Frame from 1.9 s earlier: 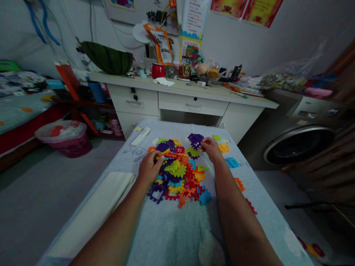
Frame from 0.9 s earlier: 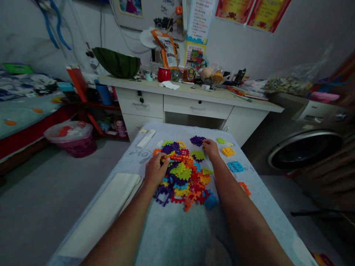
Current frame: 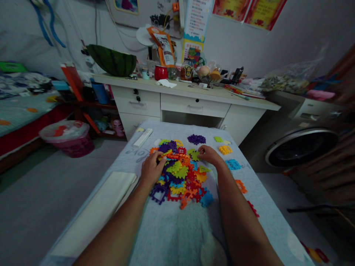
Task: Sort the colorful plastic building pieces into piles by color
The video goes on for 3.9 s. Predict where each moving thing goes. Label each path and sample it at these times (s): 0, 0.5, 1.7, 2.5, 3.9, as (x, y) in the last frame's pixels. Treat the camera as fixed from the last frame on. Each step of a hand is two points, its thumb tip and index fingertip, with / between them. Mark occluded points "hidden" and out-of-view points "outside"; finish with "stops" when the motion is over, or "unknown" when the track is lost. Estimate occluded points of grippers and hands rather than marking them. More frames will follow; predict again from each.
lime green plastic building piece: (194, 154) (201, 149) (216, 137) (220, 139) (220, 139)
purple plastic building piece: hidden (194, 154) (194, 154) (194, 154) (199, 137)
right hand: (200, 157)/(199, 153) (204, 150)/(206, 148) (214, 142)/(215, 138) (227, 140)/(225, 139) (200, 138)/(205, 137)

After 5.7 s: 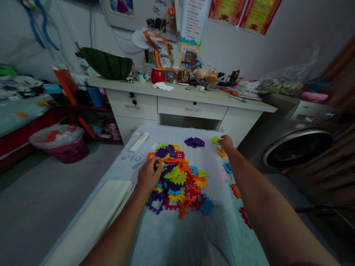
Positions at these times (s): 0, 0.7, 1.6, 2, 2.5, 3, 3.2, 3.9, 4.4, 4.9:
lime green plastic building piece: (161, 146) (161, 146) (161, 146) (156, 149) (164, 147) (172, 156) (185, 160) (205, 173) stops
right hand: (219, 140)/(218, 138) (162, 148)/(166, 142) (164, 146)/(162, 147) (159, 153)/(153, 147) (164, 150)/(163, 150) (173, 156)/(174, 162) (186, 161)/(187, 167) (211, 178)/(207, 169) (211, 179)/(207, 169) (209, 180)/(205, 169)

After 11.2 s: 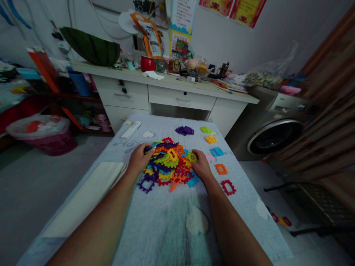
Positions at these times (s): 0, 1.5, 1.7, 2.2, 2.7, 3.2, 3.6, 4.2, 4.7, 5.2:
lime green plastic building piece: (192, 157) (193, 152) (207, 133) (207, 129) stops
light blue plastic building piece: (186, 153) (186, 153) (186, 153) (186, 153) (186, 153) (186, 153) (186, 150) (189, 148) (194, 144) (195, 148)
right hand: (194, 163)/(191, 151) (194, 156)/(196, 148) (205, 139)/(206, 135) (212, 130)/(213, 131) (213, 130)/(212, 130) (191, 143)/(188, 142) (186, 155)/(184, 149) (193, 146)/(190, 142) (200, 146)/(196, 143) (197, 152)/(193, 146)

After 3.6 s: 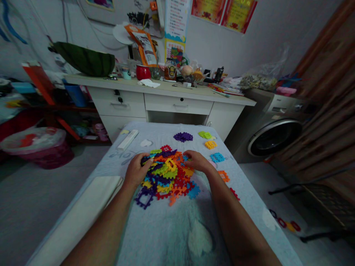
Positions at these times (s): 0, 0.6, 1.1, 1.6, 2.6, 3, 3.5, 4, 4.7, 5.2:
light blue plastic building piece: (185, 158) (188, 156) (193, 152) (194, 156) (213, 156) (217, 157) stops
lime green plastic building piece: (191, 162) (191, 162) (191, 162) (191, 162) (191, 162) (191, 162) (193, 161) (200, 157) (209, 137) (213, 136)
right hand: (186, 163)/(182, 157) (192, 154)/(188, 150) (199, 153)/(195, 151) (197, 160)/(193, 154) (217, 158)/(210, 150) (201, 162)/(195, 154) (195, 169)/(189, 161) (203, 159)/(197, 156) (211, 142)/(212, 141) (214, 136)/(216, 134)

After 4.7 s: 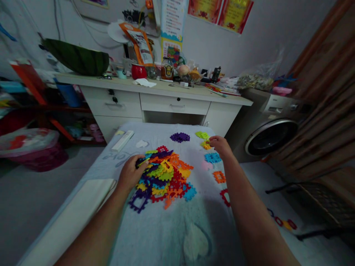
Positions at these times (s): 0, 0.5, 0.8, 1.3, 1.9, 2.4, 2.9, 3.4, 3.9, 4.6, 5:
orange plastic building piece: (174, 157) (174, 157) (174, 157) (174, 157) (174, 157) (176, 159) (183, 154) (207, 145) (217, 167) (221, 176) (222, 177)
right hand: (208, 142)/(209, 141) (211, 136)/(213, 134) (208, 135)/(209, 134) (212, 135)/(212, 134) (182, 158)/(176, 152) (180, 162)/(175, 161) (187, 159)/(184, 158) (207, 149)/(207, 143) (221, 172)/(217, 161) (223, 180)/(223, 172) (224, 193)/(225, 182)

